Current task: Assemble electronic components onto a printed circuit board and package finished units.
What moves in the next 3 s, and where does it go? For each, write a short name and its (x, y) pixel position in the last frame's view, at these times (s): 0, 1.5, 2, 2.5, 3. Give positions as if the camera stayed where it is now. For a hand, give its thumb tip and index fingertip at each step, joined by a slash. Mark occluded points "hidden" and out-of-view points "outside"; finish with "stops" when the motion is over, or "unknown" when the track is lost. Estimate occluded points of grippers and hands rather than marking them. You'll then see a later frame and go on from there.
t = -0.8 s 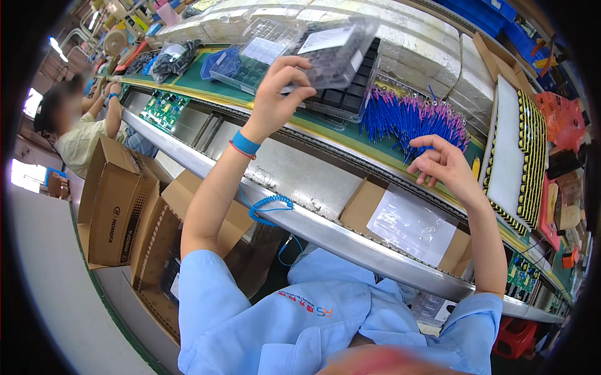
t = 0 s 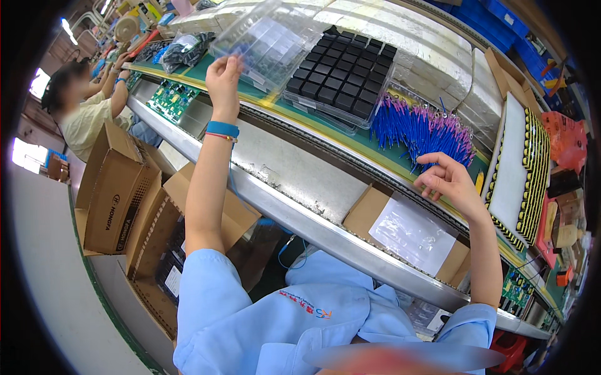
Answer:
clear plastic tray lid with white label: (258, 42) (290, 45) (270, 54) stops
left hand: (231, 57)/(230, 57) (304, 19)/(302, 14) (157, 95)/(156, 91) (153, 106)/(145, 103) (153, 100)/(145, 103)
right hand: (425, 177)/(420, 162) (433, 231)/(433, 209) (432, 230)/(429, 210) (417, 221)/(418, 200) (407, 223)/(409, 196)

